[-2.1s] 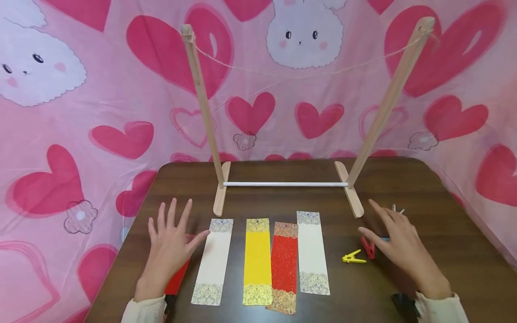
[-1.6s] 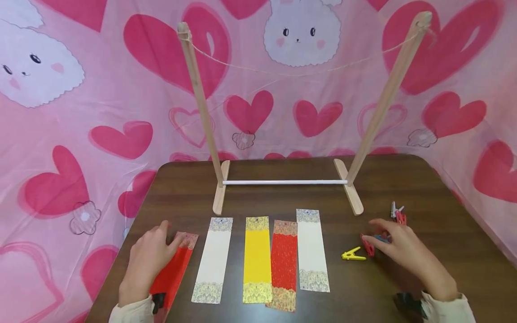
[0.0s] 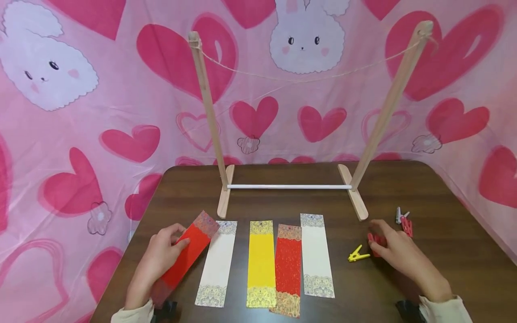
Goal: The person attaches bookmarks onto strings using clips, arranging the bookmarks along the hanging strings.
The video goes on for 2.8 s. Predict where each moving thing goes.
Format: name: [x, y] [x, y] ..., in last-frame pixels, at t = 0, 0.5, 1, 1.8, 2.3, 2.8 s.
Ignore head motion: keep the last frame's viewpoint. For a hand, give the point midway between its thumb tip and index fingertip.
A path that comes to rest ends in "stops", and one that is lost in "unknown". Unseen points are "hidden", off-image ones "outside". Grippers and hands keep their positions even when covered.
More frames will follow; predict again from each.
plain red bookmark: [183, 259] [191, 236] [194, 223] [205, 198] [213, 181] [208, 159]
red clip: [374, 242] [379, 227] [384, 213] [374, 178] [356, 148] [340, 127]
left hand: [186, 242] [187, 224] [188, 213] [199, 187] [205, 172] [200, 149]
right hand: [372, 236] [377, 224] [382, 212] [373, 180] [355, 153] [336, 125]

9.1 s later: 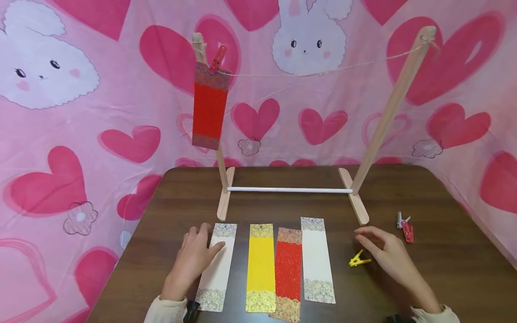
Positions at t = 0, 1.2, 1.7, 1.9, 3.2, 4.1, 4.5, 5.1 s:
white bookmark: [217, 266] [217, 273] [226, 262] [225, 267] [227, 223] [232, 196] [232, 184] [234, 169]
yellow clip: [358, 260] [352, 264] [352, 260] [353, 262] [353, 248] [347, 220] [333, 212] [326, 176]
left hand: [215, 239] [217, 264] [220, 268] [222, 262] [224, 222] [230, 197] [229, 185] [230, 170]
right hand: [359, 236] [352, 258] [352, 260] [352, 264] [358, 250] [351, 225] [337, 215] [331, 174]

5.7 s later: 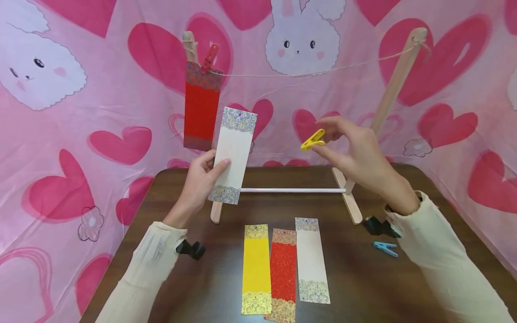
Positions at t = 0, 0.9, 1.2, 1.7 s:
white bookmark: [233, 156] [237, 134] stops
yellow clip: [313, 140] [272, 78] [258, 62] [250, 77]
left hand: [229, 157] [233, 135] stops
right hand: [315, 140] [276, 69] [260, 49] [250, 66]

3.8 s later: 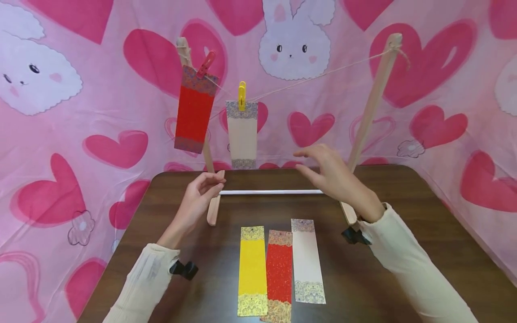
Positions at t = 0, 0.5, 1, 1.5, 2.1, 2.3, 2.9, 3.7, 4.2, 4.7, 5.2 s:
yellow bookmark: [252, 270] [252, 270] [252, 270] [252, 270] [254, 277] [256, 279] [262, 297] [269, 301] [264, 296] [249, 271] [235, 248]
blue clip: [371, 246] [371, 246] [371, 246] [371, 246] [379, 250] [380, 251] [380, 246] [379, 245] [379, 246] [379, 244] [389, 240]
left hand: [221, 182] [229, 202] [234, 226] [249, 234] [249, 243] [247, 247] [251, 257] [255, 268] [258, 259] [248, 228] [235, 205]
right hand: [295, 162] [311, 192] [339, 215] [369, 232] [387, 243] [386, 245] [384, 248] [384, 245] [384, 246] [385, 246] [395, 242]

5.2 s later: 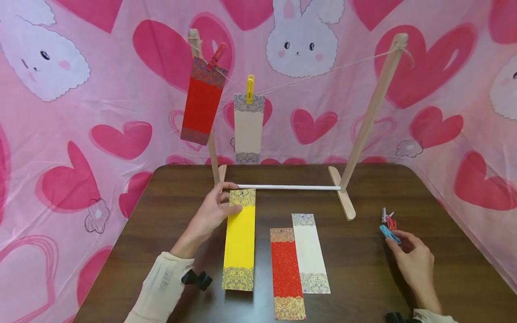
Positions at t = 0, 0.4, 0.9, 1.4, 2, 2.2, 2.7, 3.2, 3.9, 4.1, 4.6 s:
yellow bookmark: [240, 239] [245, 222] [246, 227] [251, 214] [252, 202] [250, 198] [257, 189] [265, 172] [273, 155] [279, 147] [289, 139]
blue clip: [389, 234] [389, 233] [373, 215] [379, 191] [380, 181] [384, 178] [383, 167] [367, 144] [343, 120] [333, 113] [309, 85]
left hand: [239, 198] [241, 197] [248, 202] [252, 191] [249, 179] [248, 174] [254, 165] [261, 145] [269, 126] [274, 120] [283, 109]
right hand: [393, 237] [394, 237] [380, 221] [387, 196] [389, 185] [393, 183] [391, 170] [372, 143] [350, 124] [339, 115] [315, 82]

